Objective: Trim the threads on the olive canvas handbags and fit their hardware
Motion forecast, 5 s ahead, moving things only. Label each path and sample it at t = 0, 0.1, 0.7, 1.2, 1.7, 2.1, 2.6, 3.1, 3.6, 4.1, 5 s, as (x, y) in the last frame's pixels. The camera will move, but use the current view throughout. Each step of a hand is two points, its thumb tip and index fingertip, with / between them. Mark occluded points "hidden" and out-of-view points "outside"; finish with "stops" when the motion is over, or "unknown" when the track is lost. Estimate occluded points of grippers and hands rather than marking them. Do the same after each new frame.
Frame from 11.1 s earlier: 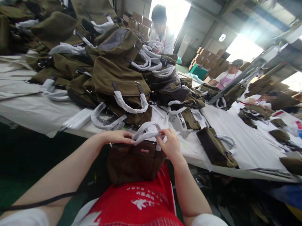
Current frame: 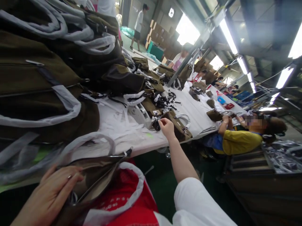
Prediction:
small olive canvas handbag with wrapped handles: hidden (86, 187) (84, 192) (83, 193) (87, 192) (80, 202) (79, 198) (76, 200) (85, 195) (93, 190) (64, 207)
right hand: (157, 122)/(157, 124) (151, 128)/(151, 130) (134, 143)/(134, 140) (141, 135)/(140, 138) (167, 126)/(161, 130) (105, 174)/(106, 178) (112, 155)/(114, 160) (96, 169)/(91, 167) (113, 171)/(110, 171) (120, 175)/(120, 175) (79, 185)/(78, 188)

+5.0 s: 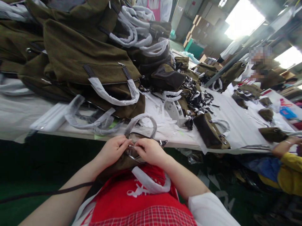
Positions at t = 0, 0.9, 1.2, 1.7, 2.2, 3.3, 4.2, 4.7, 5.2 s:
small olive canvas handbag with wrapped handles: (127, 158) (127, 159) (128, 161) (144, 153) (160, 145) (164, 154) (138, 154) (135, 148) (140, 150)
coiled black strap with white wrapping: (189, 124) (189, 124) (189, 124) (189, 124) (189, 124) (187, 115) (148, 125) (148, 119) (146, 128)

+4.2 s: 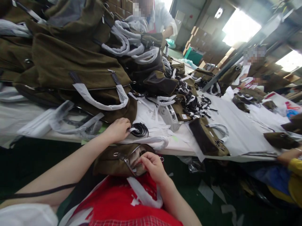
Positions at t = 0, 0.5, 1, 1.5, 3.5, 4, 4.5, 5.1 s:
small olive canvas handbag with wrapped handles: (120, 161) (119, 155) (124, 157) (121, 160) hidden hidden (126, 161) (114, 161)
coiled black strap with white wrapping: (139, 130) (136, 123) (134, 134) (133, 132) hidden hidden (122, 139) (125, 138)
left hand: (129, 132)/(130, 130) (130, 125)/(128, 129) (127, 144)/(131, 132) (128, 144)/(138, 137) unknown
right hand: (141, 157)/(138, 163) (139, 145)/(138, 146) (132, 141)/(132, 150) (130, 149)/(132, 158) unknown

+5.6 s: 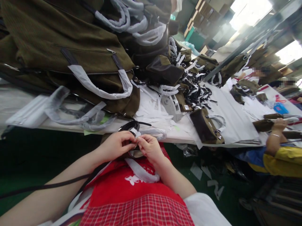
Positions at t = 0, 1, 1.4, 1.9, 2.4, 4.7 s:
left hand: (137, 145)/(137, 145) (137, 145)/(135, 148) (137, 145)/(135, 149) (136, 147)/(135, 151) (130, 135)/(131, 135) (144, 142)/(142, 145)
right hand: (137, 137)/(136, 142) (137, 147)/(138, 147) (137, 148)/(138, 148) (136, 150)/(136, 150) (140, 146)/(138, 146) (141, 162)/(143, 164)

